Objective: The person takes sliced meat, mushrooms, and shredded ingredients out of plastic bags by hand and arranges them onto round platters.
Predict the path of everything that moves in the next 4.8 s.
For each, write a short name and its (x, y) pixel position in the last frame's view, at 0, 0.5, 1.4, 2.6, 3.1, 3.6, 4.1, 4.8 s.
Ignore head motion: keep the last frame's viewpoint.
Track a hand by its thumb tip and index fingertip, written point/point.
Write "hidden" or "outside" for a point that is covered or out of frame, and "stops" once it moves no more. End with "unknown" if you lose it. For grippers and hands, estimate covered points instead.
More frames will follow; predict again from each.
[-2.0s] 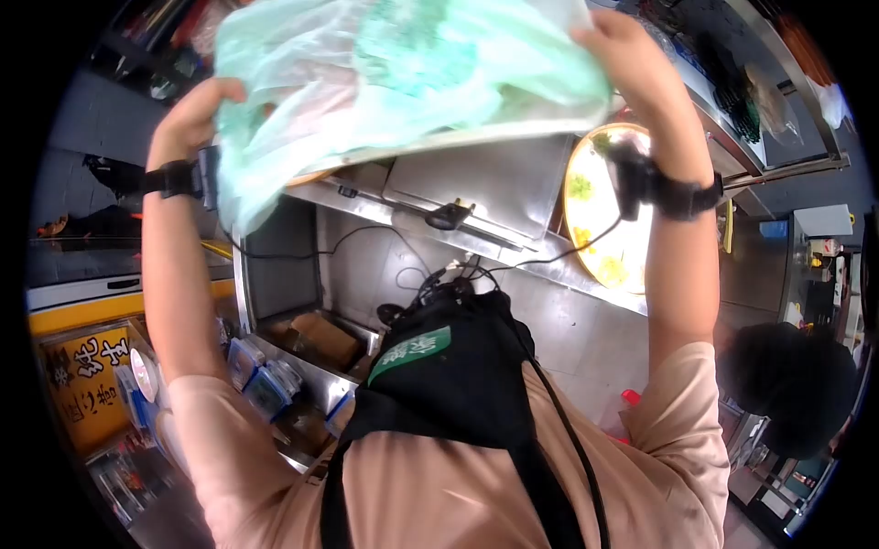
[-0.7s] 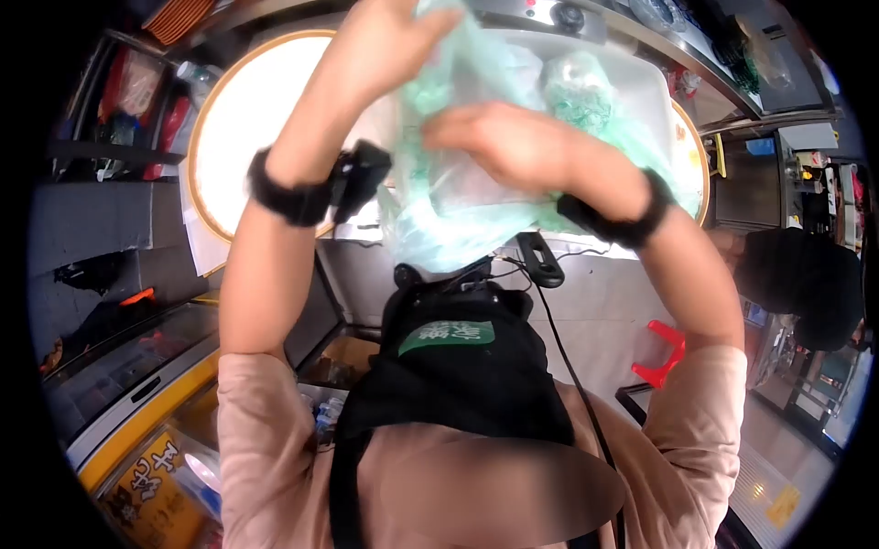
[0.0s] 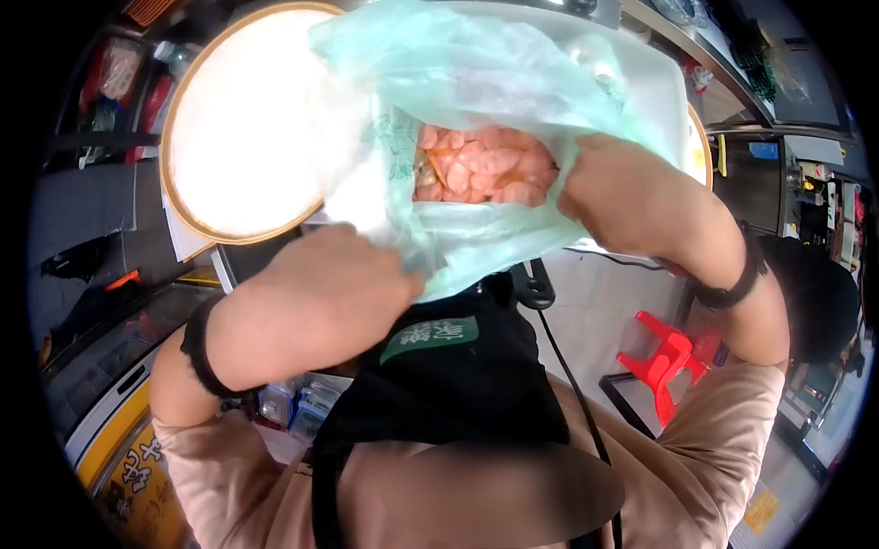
green plastic bag of sliced meat: (474, 151) (445, 137) stops
mushroom slice: hidden hidden (425, 155) hidden (240, 154) (207, 172) (228, 176) (242, 177)
handful of pink meat slices: hidden hidden hidden (471, 168) (446, 129) (268, 183) (284, 182) (284, 182)
left hand: (363, 299)/(407, 279) (432, 167)/(445, 149) (411, 152)/(412, 132) (399, 133)/(388, 122) (234, 172)/(215, 153) (202, 174)/(198, 172) (224, 175)/(222, 170) (237, 186)/(236, 177)
right hand: (587, 208)/(585, 211) (500, 187)/(461, 142) (466, 176)/(428, 121) (448, 177)/(466, 187) (478, 154)/(440, 117) (261, 183)/(264, 181) (267, 190)/(244, 178) (480, 183)/(444, 160)

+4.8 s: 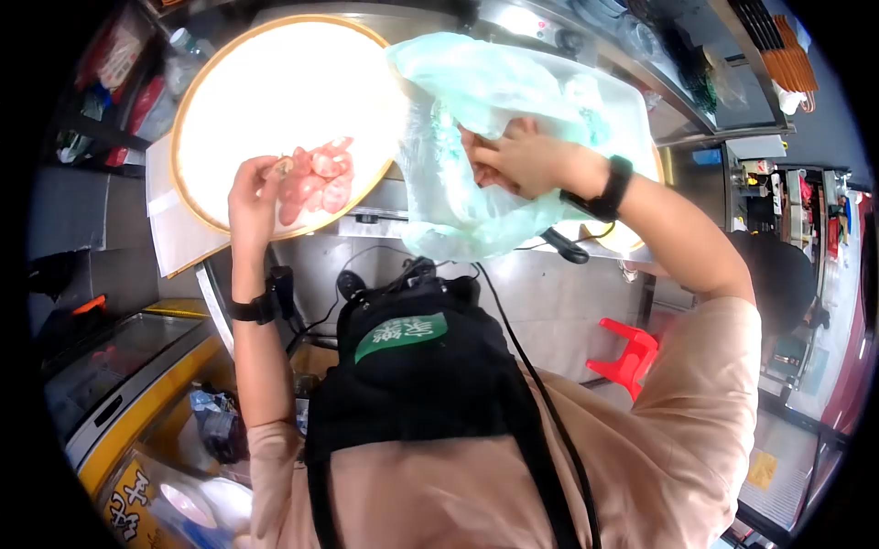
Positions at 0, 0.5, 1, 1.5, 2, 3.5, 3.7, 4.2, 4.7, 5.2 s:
mushroom slice: (284, 165) (283, 165) (268, 168) (252, 175) (233, 175) (118, 261) (125, 266) (141, 245) (145, 272) (139, 279)
handful of pink meat slices: hidden hidden (490, 169) (527, 111) (523, 136) (126, 246) (127, 229) (201, 178) (134, 252) (144, 252)
left hand: (279, 172)/(277, 164) (277, 169)/(275, 160) (266, 171)/(262, 164) (249, 178)/(245, 170) (236, 173)/(236, 162) (121, 262)/(118, 255) (130, 266)/(127, 258) (152, 243)/(148, 233) (149, 270)/(148, 267) (144, 277)/(143, 274)
right hand: (512, 180)/(482, 162) (502, 185)/(483, 167) (508, 178)/(490, 175) (531, 129)/(514, 113) (533, 139)/(519, 121) (133, 246)/(120, 239) (132, 235)/(118, 221) (198, 192)/(192, 168) (136, 254)/(130, 248) (141, 252)/(140, 250)

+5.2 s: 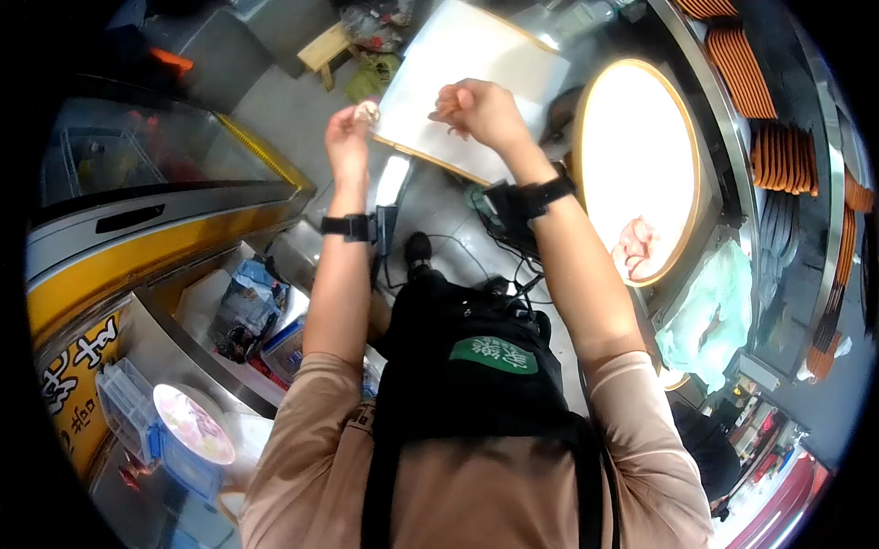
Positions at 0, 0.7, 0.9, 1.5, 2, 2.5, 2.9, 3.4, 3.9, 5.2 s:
mushroom slice: (367, 113) (367, 106) (368, 103) (473, 106) (660, 275) (692, 305) (621, 234) (631, 247) stops
handful of pink meat slices: (450, 113) (410, 109) (412, 111) (429, 118) stops
handful of pink meat slices: hidden hidden hidden hidden hidden hidden hidden hidden (724, 338) (690, 464)
left hand: (368, 114)/(363, 108) (366, 108)/(359, 103) (366, 105)/(361, 100) (465, 107)/(465, 92) (659, 274)/(663, 264) (688, 304)/(692, 296) (621, 233)/(615, 222) (674, 310)/(678, 298) (725, 355)/(730, 339) (676, 452)/(678, 440)
right hand: (449, 108)/(444, 102) (403, 107)/(415, 99) (421, 104)/(427, 99) (664, 281)/(674, 250) (733, 367)/(733, 359) (706, 329)/(706, 317) (700, 324)/(704, 306) (698, 327)/(702, 309) (727, 334)/(725, 327) (721, 341)/(722, 323)

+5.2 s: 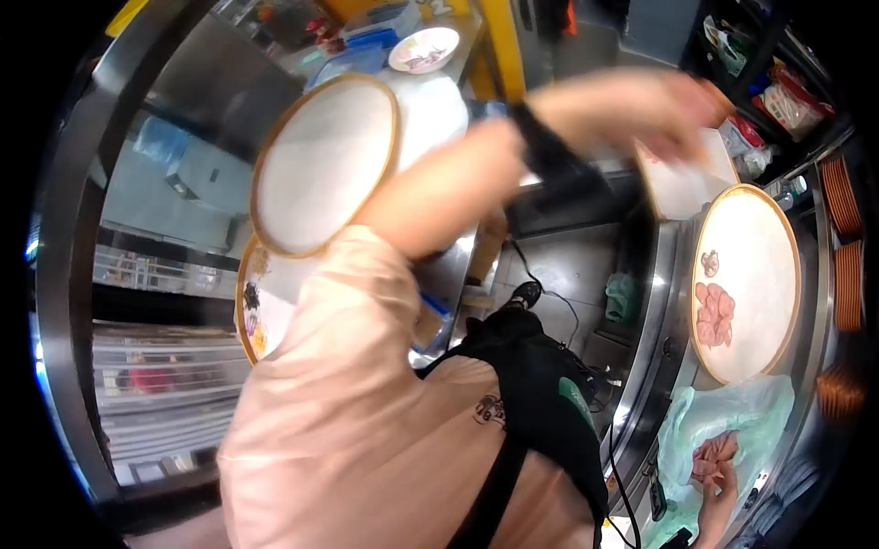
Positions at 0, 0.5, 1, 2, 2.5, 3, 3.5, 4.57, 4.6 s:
handful of pink meat slices: (707, 107) (365, 127) (373, 150) stops
handful of pink meat slices: hidden hidden hidden hidden (752, 456) (778, 445) (831, 320) (374, 125) (375, 127)
handful of pink meat slices: hidden hidden hidden hidden (756, 479) (771, 486) (791, 426) (740, 291) (741, 292)
left hand: (704, 164)/(706, 146) (365, 144)/(375, 122) (359, 129)/(359, 117) (728, 445)/(729, 448) (746, 470)/(757, 445) (774, 456)/(778, 451) (828, 328)/(834, 334) (368, 117)/(368, 113) (369, 117)/(369, 113)
right hand: (710, 482)/(724, 464) (695, 482)/(712, 452) (722, 457)/(727, 438) (717, 447)/(722, 438) (757, 463)/(759, 457) (774, 476)/(780, 467) (777, 445)/(791, 432) (748, 285)/(757, 285) (749, 286)/(757, 286)

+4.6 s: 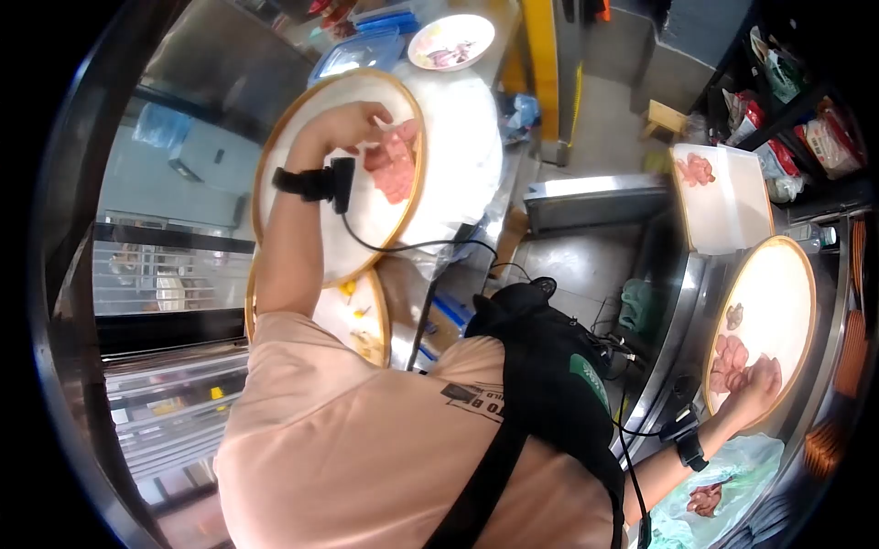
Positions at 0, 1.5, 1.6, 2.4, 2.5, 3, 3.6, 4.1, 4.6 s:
handful of pink meat slices: (760, 371) (580, 214) (524, 200) (390, 151) (386, 144) (385, 143) (473, 234) stops
left hand: (388, 137)/(388, 129) (571, 175)/(618, 188) (508, 161)/(556, 165) (379, 193)/(370, 166) (372, 196)/(361, 167) (389, 199)/(394, 179) (658, 365)/(679, 351) (688, 505)/(694, 506) (702, 482)/(707, 480)
right hand: (767, 362)/(774, 360) (583, 186)/(576, 172) (525, 166)/(517, 153) (402, 144)/(397, 136) (398, 137)/(394, 132) (402, 142)/(380, 136) (689, 479)/(706, 462) (701, 487)/(721, 473) (720, 486)/(727, 471)

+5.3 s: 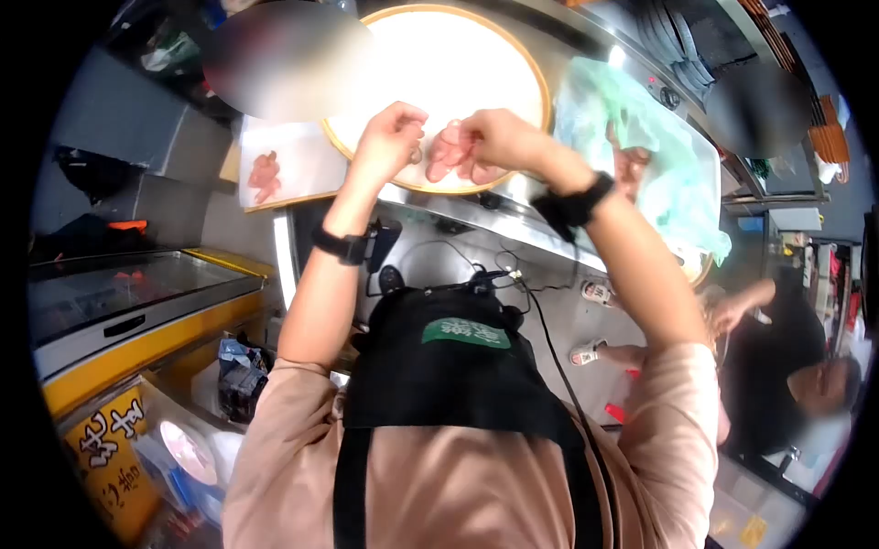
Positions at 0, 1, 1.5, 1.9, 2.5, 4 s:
handful of pink meat slices: hidden hidden hidden (652, 160) (242, 162) (258, 166)
left hand: (420, 131)/(427, 124) (480, 169)/(487, 163) (489, 167)/(496, 162) (498, 158)/(507, 152) (244, 158)/(251, 152) (255, 196)/(245, 178)
right hand: (479, 149)/(468, 148) (600, 179)/(590, 136) (595, 158)/(600, 171) (653, 166)/(647, 158) (258, 156)/(259, 155) (270, 175)/(266, 148)

